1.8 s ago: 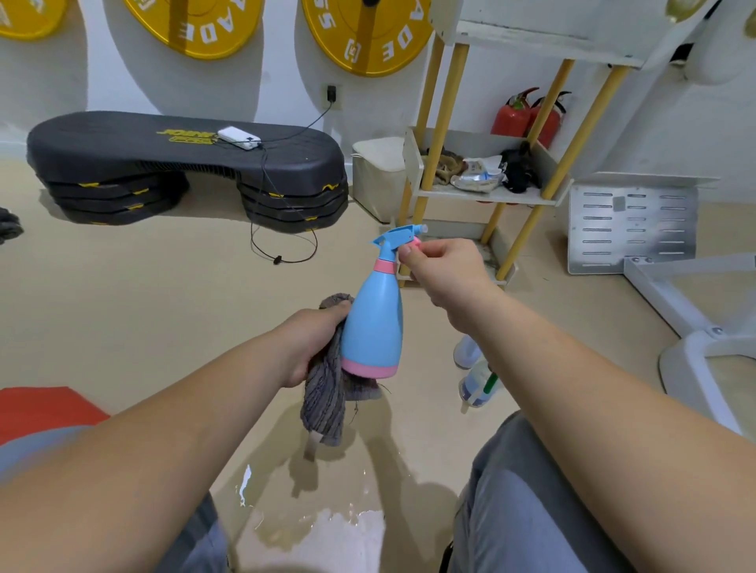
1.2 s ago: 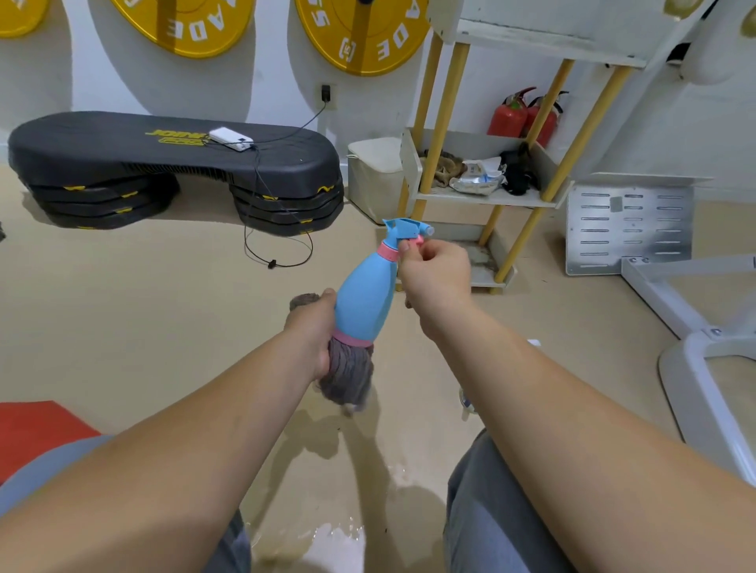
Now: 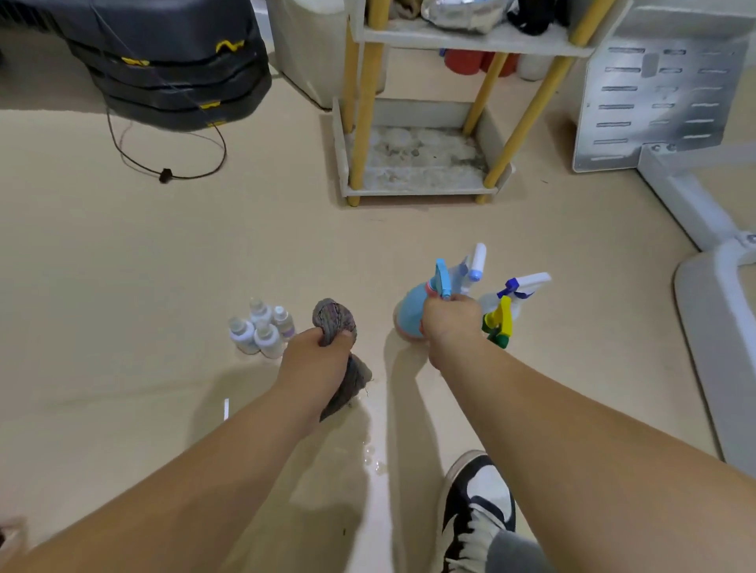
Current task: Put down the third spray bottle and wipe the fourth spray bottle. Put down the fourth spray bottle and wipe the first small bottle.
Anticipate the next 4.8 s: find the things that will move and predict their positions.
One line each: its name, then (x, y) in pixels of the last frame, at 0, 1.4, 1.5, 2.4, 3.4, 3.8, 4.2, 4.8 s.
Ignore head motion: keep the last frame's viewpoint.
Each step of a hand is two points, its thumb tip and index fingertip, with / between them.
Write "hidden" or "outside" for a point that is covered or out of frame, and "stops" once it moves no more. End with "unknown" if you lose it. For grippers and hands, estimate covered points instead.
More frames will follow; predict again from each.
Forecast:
blue and pink spray bottle: (417, 308) (420, 328) stops
gray striped cloth: (345, 358) (229, 370) (230, 365) (241, 385) outside outside outside (76, 360)
small white spray bottle: (269, 340) (258, 341) (259, 339) (278, 337) (163, 339) (154, 340) (161, 303) (190, 338)
left hand: (344, 332)/(346, 353) (204, 326)/(237, 370) (190, 329)/(229, 369) (232, 378)/(227, 363) outside outside outside (39, 171)/(95, 109)
right hand: (431, 296)/(429, 296) (269, 341)/(280, 345) (268, 339)/(281, 342) (268, 346)/(289, 350) (36, 350)/(192, 289) (76, 339)/(154, 301) (123, 319)/(160, 279) (133, 312)/(152, 302)

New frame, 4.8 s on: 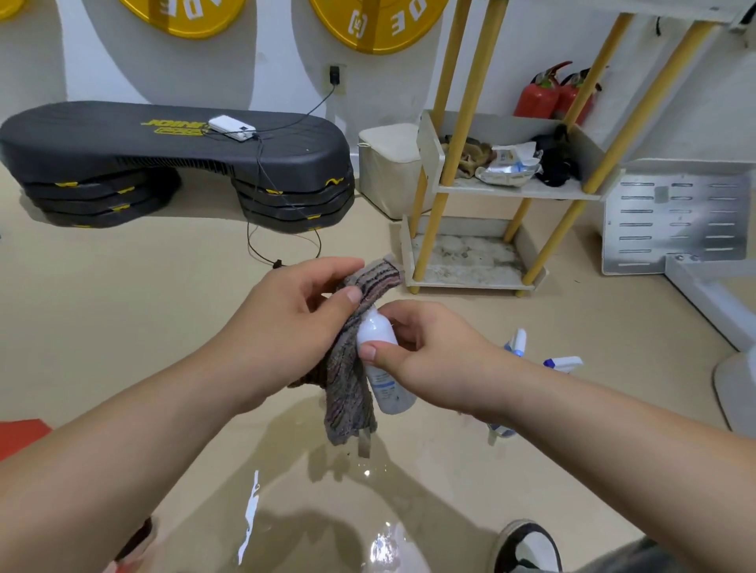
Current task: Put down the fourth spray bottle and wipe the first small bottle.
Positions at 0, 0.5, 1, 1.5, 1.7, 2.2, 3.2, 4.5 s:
gray striped cloth: (346, 360) (374, 273) (357, 381) (361, 347) (417, 303) (304, 397) (325, 370) (350, 303)
small white spray bottle: (383, 358) (393, 362) (396, 370) (409, 353) (409, 377) (396, 334) (397, 321) (374, 345)
left hand: (352, 286)/(370, 263) (378, 282)/(368, 285) (373, 289)/(353, 322) (368, 254)/(381, 275) (409, 315)/(417, 288) (344, 262)/(335, 317) (311, 244)/(311, 294) (349, 250)/(380, 273)
right hand: (362, 343)/(363, 341) (379, 341)/(386, 352) (383, 349)/(387, 359) (386, 340)/(388, 335) (393, 343)/(380, 339) (387, 354)/(387, 334) (389, 337)/(388, 319) (371, 322)/(367, 332)

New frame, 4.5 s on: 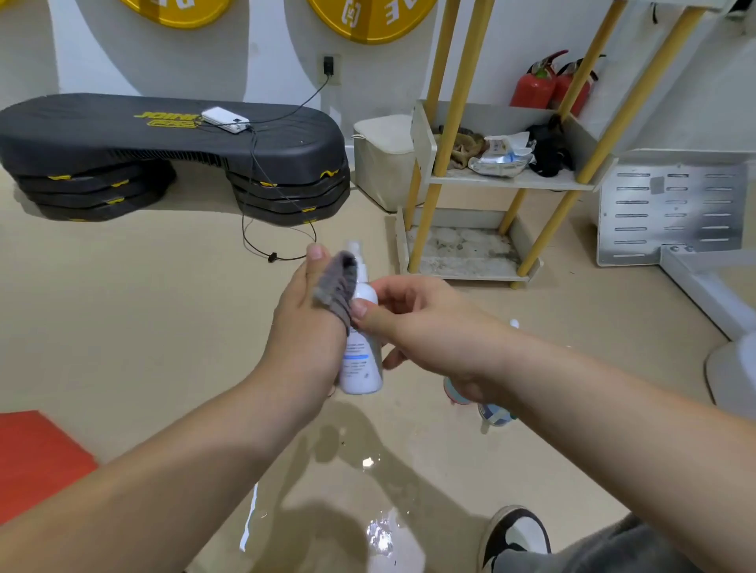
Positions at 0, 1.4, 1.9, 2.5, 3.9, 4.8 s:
gray striped cloth: (335, 289) (348, 300) (335, 358) (361, 362) (380, 344) (342, 416)
small white spray bottle: (359, 331) (384, 273) (374, 282) (393, 290) (413, 304) (363, 346)
left hand: (333, 237)/(366, 260) (357, 272)/(353, 227) (364, 274)/(390, 307) (359, 282)/(382, 308) (403, 296)/(414, 292) (370, 299)/(400, 335)
right hand: (356, 308)/(353, 318) (363, 282)/(365, 280) (382, 278)/(386, 271) (370, 274)/(382, 300) (391, 257)/(422, 279) (391, 290)/(389, 292)

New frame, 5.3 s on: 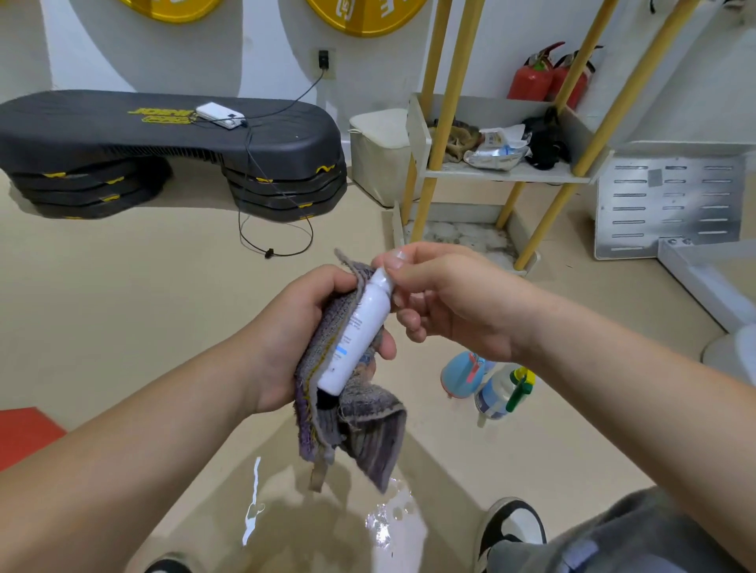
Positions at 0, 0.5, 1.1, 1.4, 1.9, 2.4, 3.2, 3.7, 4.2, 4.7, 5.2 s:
gray striped cloth: (343, 396) (331, 384) (329, 379) (324, 364) (324, 388) (328, 387) (337, 382) (345, 374) (357, 357) (340, 348) (359, 384)
small white spray bottle: (360, 328) (365, 328) (361, 327) (361, 324) (355, 325) (355, 316) (367, 317) (372, 300) (370, 274) (364, 282) (364, 325)
left hand: (357, 284)/(394, 313) (357, 283)/(395, 320) (360, 272)/(395, 311) (370, 270)/(396, 310) (358, 273)/(395, 312) (356, 267)/(397, 301) (373, 263)/(383, 315) (350, 293)/(372, 319) (340, 262)/(372, 296) (321, 267)/(339, 301) (378, 260)/(382, 303)
right hand: (381, 271)/(379, 277) (381, 266)/(373, 273) (379, 268)/(381, 275) (375, 263)/(377, 271) (376, 266)/(370, 271) (378, 264)/(374, 269) (377, 257)/(384, 271) (394, 246)/(400, 264) (397, 236)/(408, 252) (392, 225)/(397, 261) (372, 239)/(390, 280)

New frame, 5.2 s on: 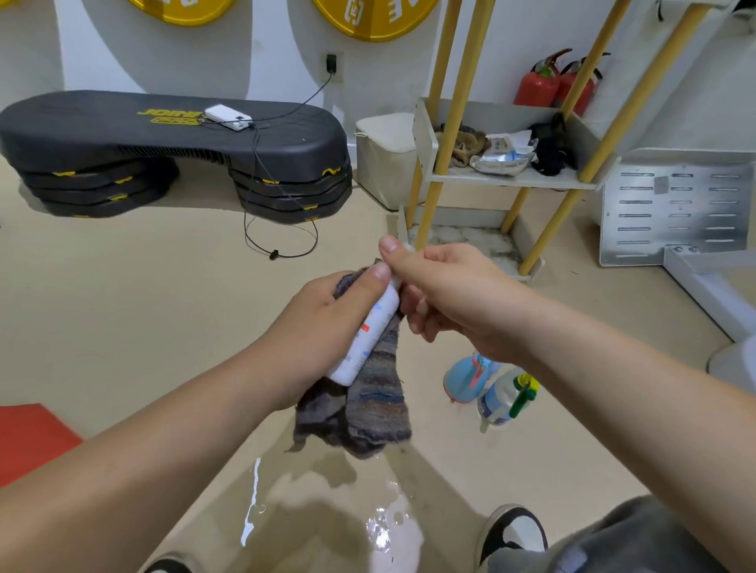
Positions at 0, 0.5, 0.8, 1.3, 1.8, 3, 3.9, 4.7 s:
gray striped cloth: (364, 388) (371, 388) (364, 385) (372, 372) (371, 370) (367, 390) (377, 372) (373, 381)
small white spray bottle: (370, 328) (371, 331) (349, 325) (364, 330) (365, 324) (366, 329) (390, 320) (378, 317)
left hand: (385, 264)/(388, 307) (384, 275)/(399, 307) (369, 278)/(386, 310) (379, 276)/(402, 315) (375, 277)/(401, 311) (377, 279)/(395, 312) (389, 282)/(402, 296) (388, 289)/(403, 309)
right hand: (380, 243)/(397, 284) (386, 257)/(412, 279) (389, 278)/(384, 280) (385, 256)/(393, 271) (394, 261)/(389, 270) (393, 280)/(385, 276) (404, 234)/(426, 265) (399, 238)/(406, 271)

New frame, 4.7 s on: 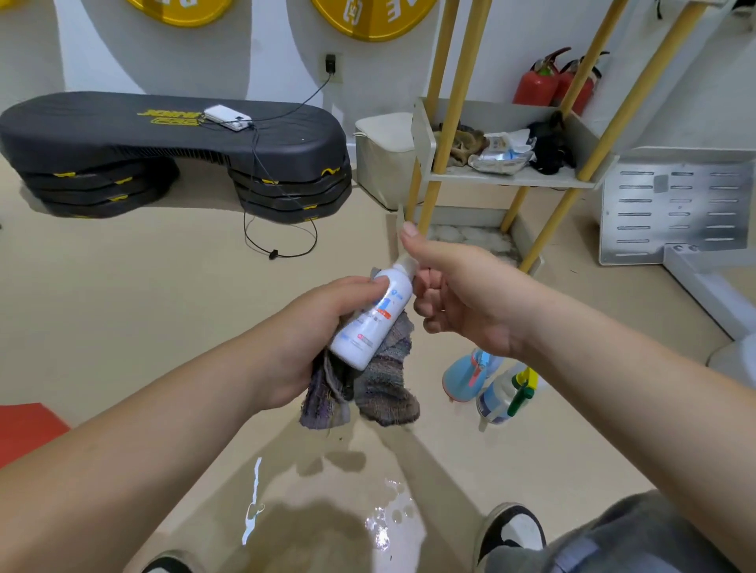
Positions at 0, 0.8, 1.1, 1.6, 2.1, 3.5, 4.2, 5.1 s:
gray striped cloth: (369, 378) (366, 383) (379, 379) (367, 388) (374, 386) (378, 321) (358, 342) (359, 344)
small white spray bottle: (374, 314) (387, 326) (388, 318) (365, 321) (365, 326) hidden hidden hidden
left hand: (384, 286)/(399, 306) (384, 272)/(422, 270) (389, 277)/(412, 271) (378, 287)/(406, 313) (372, 288)/(404, 313) (365, 254)/(399, 246) (357, 244)/(375, 285) (339, 268)/(366, 294)
right hand: (395, 236)/(402, 269) (388, 254)/(410, 266) (398, 246)/(418, 262) (400, 267)/(391, 272) (385, 260)/(401, 276) (405, 273)/(416, 285) (367, 274)/(341, 329) (409, 268)/(399, 263)

